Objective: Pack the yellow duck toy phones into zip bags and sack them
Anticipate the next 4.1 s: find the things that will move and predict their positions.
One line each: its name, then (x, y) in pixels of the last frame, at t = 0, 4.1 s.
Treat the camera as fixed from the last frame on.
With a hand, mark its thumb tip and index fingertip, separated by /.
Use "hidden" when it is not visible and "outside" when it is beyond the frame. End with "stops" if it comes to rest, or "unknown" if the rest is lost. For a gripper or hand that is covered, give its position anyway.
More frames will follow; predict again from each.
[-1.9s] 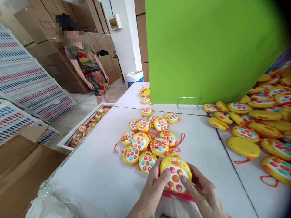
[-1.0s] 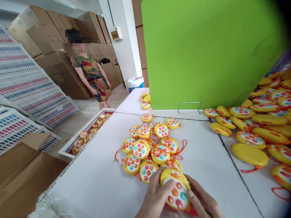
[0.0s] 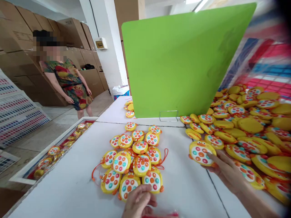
yellow duck toy phone: (202, 153) (173, 168)
left hand: (150, 191)/(151, 190) (162, 169)/(165, 173)
right hand: (208, 151)/(204, 150) (191, 147)/(187, 146)

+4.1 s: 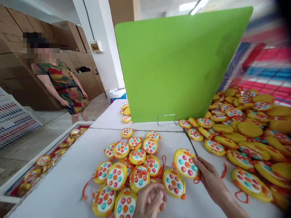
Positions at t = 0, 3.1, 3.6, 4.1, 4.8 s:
yellow duck toy phone: (186, 163) (137, 156) (142, 153) stops
yellow duck toy phone: (195, 134) (195, 134) (193, 134) (189, 158) (179, 157)
left hand: (162, 189)/(166, 191) (132, 168)/(127, 158) unknown

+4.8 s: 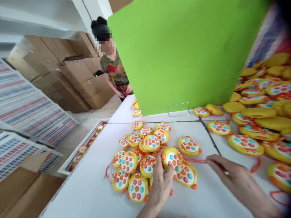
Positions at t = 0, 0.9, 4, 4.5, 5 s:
yellow duck toy phone: (172, 159) (183, 176) hidden hidden (184, 183)
right hand: (206, 164)/(203, 163) (191, 183)/(185, 166) unknown

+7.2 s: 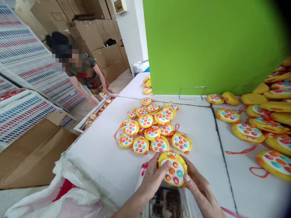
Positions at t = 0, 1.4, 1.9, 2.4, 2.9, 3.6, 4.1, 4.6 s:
yellow duck toy phone: (173, 169) (172, 172) (169, 155) (144, 118) (146, 120) stops
yellow duck toy phone: (275, 165) (275, 165) (275, 165) (268, 157) (217, 151) (194, 162) (188, 164) (183, 164)
left hand: (169, 161)/(166, 153) (168, 167)/(165, 155) (170, 149)/(159, 135) (150, 116)/(143, 110) (185, 147)/(192, 152) (189, 163)/(185, 149) (181, 156)/(181, 152) (187, 172)/(179, 151)

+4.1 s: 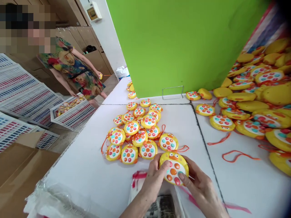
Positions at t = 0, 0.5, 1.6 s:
yellow duck toy phone: (174, 168) (168, 169) (172, 176)
left hand: (167, 160)/(168, 155) (174, 176)/(165, 155) (174, 182)/(169, 158)

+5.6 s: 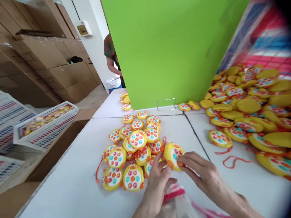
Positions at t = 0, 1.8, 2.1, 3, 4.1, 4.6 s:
yellow duck toy phone: (174, 156) (174, 202) (176, 206) (174, 210) outside hidden
left hand: (169, 168)/(166, 155) (176, 216)/(165, 183) outside/(165, 186) (157, 189)/(171, 211) outside/(179, 212) outside
right hand: (183, 166)/(176, 164) (181, 200)/(177, 179) (172, 203)/(174, 184) outside/(170, 199) outside/(174, 213) unknown

